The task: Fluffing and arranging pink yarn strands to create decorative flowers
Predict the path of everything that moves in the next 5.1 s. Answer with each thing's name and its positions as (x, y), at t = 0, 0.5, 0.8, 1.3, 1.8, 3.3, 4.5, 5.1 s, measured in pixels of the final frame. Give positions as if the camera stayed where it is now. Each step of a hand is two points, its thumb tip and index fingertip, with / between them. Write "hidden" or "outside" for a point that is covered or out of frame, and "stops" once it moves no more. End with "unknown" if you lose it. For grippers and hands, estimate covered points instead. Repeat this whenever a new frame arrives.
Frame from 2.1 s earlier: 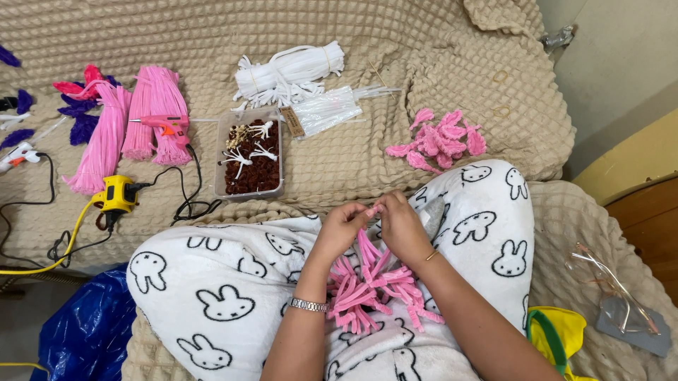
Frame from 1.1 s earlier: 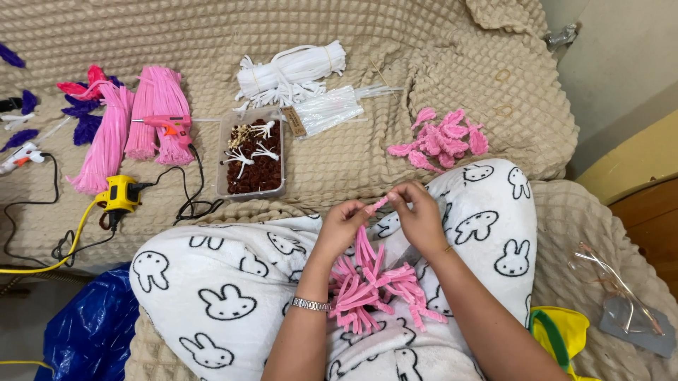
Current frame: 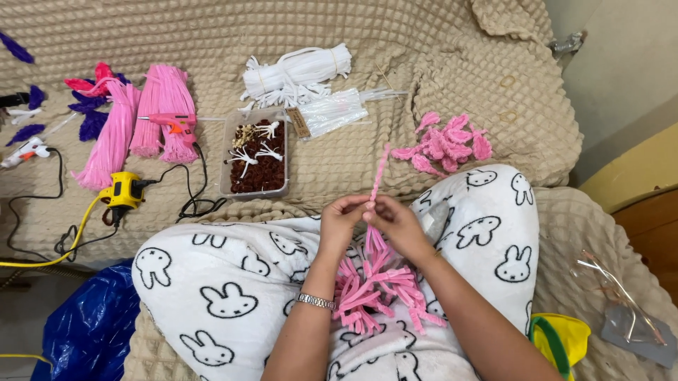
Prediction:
pink pipe cleaner bunch with twisted ends: (372, 204) (384, 199) (384, 200) (396, 194) (395, 191) (354, 190) stops
left hand: (373, 205)/(370, 194) (368, 203)/(367, 199) (377, 203)/(375, 201) (349, 196)/(353, 200) (331, 190)/(332, 190) (362, 196)/(358, 190) (356, 194)/(353, 188) (365, 202)/(361, 190)
right hand: (360, 214)/(363, 197) (382, 197)/(379, 197) (378, 198)/(376, 200) (395, 192)/(392, 198) (397, 190)/(394, 192) (367, 216)/(370, 208) (363, 225)/(364, 218) (381, 208)/(379, 196)

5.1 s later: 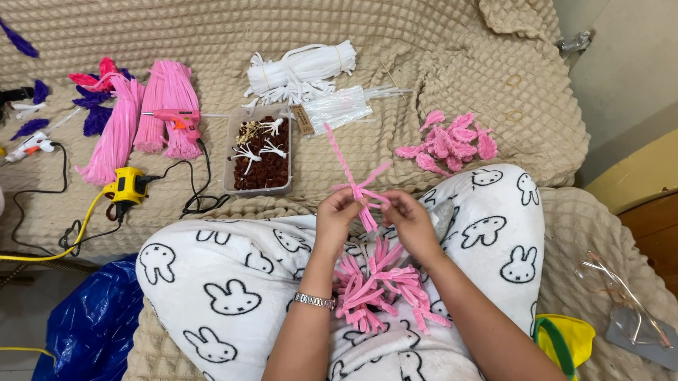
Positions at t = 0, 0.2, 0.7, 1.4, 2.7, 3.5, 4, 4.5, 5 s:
pink pipe cleaner bunch with twisted ends: (356, 190) (372, 196) (377, 197) (381, 198) (344, 186) (356, 187) (351, 188) (363, 192) (359, 188)
left hand: (368, 200)/(364, 189) (380, 211)/(375, 195) (381, 213)/(379, 194) (381, 209)/(381, 199) (347, 187)/(346, 188) (363, 188)/(360, 191) (358, 187)/(354, 188) (370, 198)/(365, 198) (357, 186)/(359, 191)
right hand: (384, 207)/(382, 194) (382, 202)/(372, 213) (384, 206)/(383, 217) (390, 204)/(387, 210) (366, 214)/(377, 230) (375, 205)/(377, 226) (378, 201)/(376, 221) (369, 212)/(370, 230) (377, 209)/(370, 223)

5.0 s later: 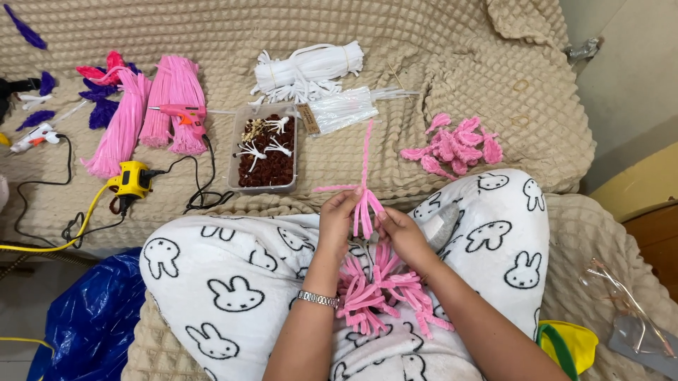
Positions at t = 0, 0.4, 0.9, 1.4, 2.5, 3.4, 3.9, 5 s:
pink pipe cleaner bunch with twisted ends: (363, 192) (362, 193) (356, 195) (367, 197) (393, 200) (387, 195) (389, 199) (387, 201)
left hand: (361, 190)/(363, 194) (360, 189)/(362, 191) (354, 192)/(355, 191) (367, 198)/(368, 198) (393, 210)/(391, 202) (387, 206)/(384, 195) (388, 200)/(386, 199) (385, 201)/(384, 201)
right hand: (380, 213)/(373, 227) (376, 216)/(375, 207) (355, 244)/(360, 217) (369, 227)/(364, 221) (419, 185)/(418, 185) (393, 202)/(388, 195) stops

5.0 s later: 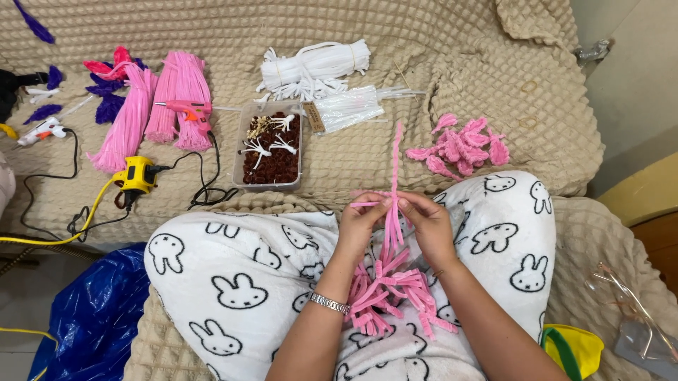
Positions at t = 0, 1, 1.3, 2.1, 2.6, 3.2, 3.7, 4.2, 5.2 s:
pink pipe cleaner bunch with twisted ends: (393, 200) (373, 197) (391, 203) (384, 204) (361, 190) (362, 191) (383, 197) (396, 209) (381, 203)
left hand: (391, 200)/(390, 200) (375, 194)/(372, 192) (390, 203)/(391, 202) (386, 208)/(384, 204) (361, 190)/(360, 187) (362, 191)/(360, 187) (381, 206)/(381, 202) (394, 214)/(394, 211) (380, 204)/(376, 202)
right hand: (397, 200)/(395, 191) (377, 224)/(374, 217) (415, 196)/(412, 195) (404, 201)/(401, 192) (396, 204)/(392, 204) (388, 216)/(397, 227) (394, 210)/(384, 196) (399, 203)/(400, 204) (390, 215)/(382, 210)

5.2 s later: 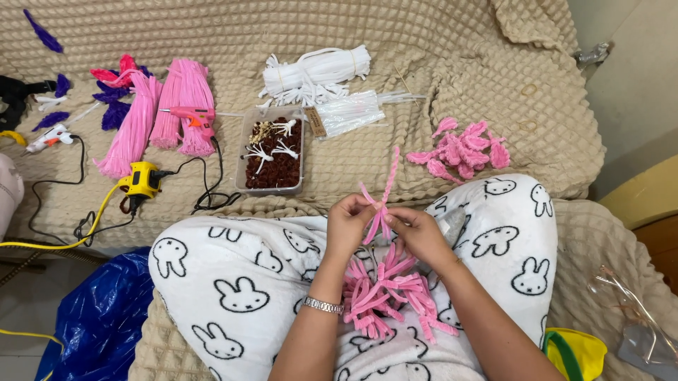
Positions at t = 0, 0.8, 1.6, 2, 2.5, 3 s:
pink pipe cleaner bunch with twisted ends: (381, 206) (389, 207) (395, 214) (394, 211) (399, 200) (398, 205)
left hand: (380, 208)/(376, 205) (386, 206)/(385, 204) (393, 223)/(394, 226) (392, 223)/(395, 222) (401, 213)/(406, 207) (392, 210)/(392, 205)
right hand: (390, 219)/(383, 214) (393, 212)/(389, 211) (396, 214)/(396, 211) (393, 209)/(393, 208) (398, 209)/(397, 206) (396, 207)/(398, 201)

